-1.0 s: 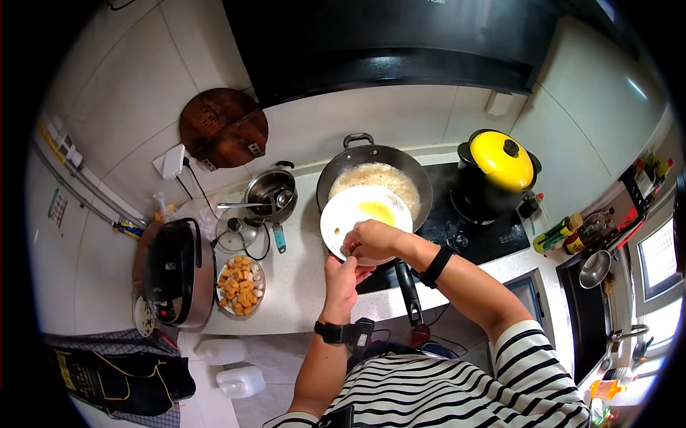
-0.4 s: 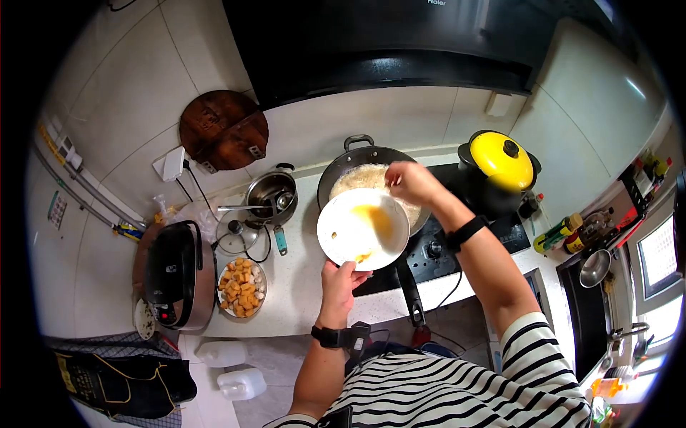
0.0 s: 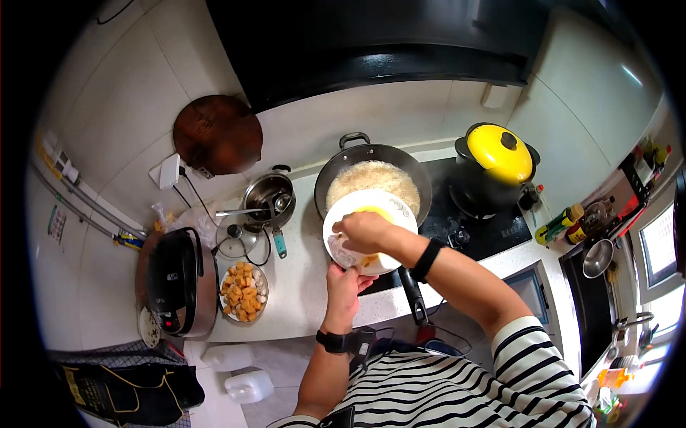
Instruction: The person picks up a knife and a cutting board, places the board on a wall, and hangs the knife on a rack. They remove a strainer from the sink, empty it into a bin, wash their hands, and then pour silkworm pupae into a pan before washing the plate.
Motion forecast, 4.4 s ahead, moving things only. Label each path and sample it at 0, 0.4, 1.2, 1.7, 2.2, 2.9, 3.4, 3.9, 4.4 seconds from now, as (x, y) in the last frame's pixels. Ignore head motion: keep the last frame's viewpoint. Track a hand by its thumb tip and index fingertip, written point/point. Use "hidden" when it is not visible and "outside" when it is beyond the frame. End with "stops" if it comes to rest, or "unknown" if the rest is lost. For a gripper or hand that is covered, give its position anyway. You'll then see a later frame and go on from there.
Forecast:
white deep plate: (370, 231) (355, 241) (354, 270) (552, 300) (586, 310) (594, 315) (594, 318) (593, 316) (599, 323)
left hand: (358, 265)/(359, 254) (343, 277)/(342, 262) (327, 309)/(321, 288) (556, 310)/(554, 298) (594, 307)/(590, 310) (597, 312)/(596, 311) (596, 320)/(595, 319) (595, 323)/(594, 324) (597, 329)/(595, 328)
right hand: (346, 245)/(338, 233) (366, 216)/(360, 206) (497, 313)/(495, 307) (566, 363)/(563, 359) (588, 393)/(587, 391) (623, 323)/(626, 321) (619, 319)/(623, 315) (622, 332)/(624, 329) (618, 330)/(618, 326)

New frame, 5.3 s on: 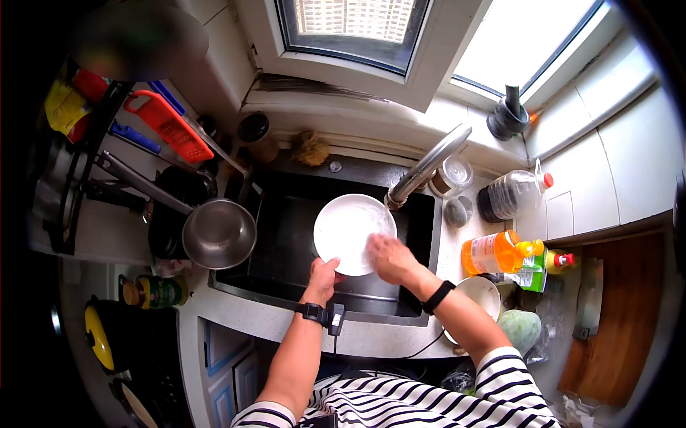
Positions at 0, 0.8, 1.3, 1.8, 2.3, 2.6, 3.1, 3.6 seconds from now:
white deep plate: (355, 234) (340, 239) (284, 294) (246, 309) (245, 307) (239, 314) stops
left hand: (339, 257)/(342, 253) (318, 257)/(315, 254) (266, 323)/(270, 315) (243, 337)/(247, 331) (237, 335)/(243, 331) (224, 346)/(233, 340) (196, 395)/(202, 389) (216, 427)/(221, 418)
right hand: (373, 260)/(370, 245) (394, 187)/(391, 174) (378, 224)/(375, 216) (345, 304)/(342, 295) (322, 356)/(324, 343) (298, 347)/(303, 325) (211, 137)/(222, 129) (183, 109)/(194, 107)

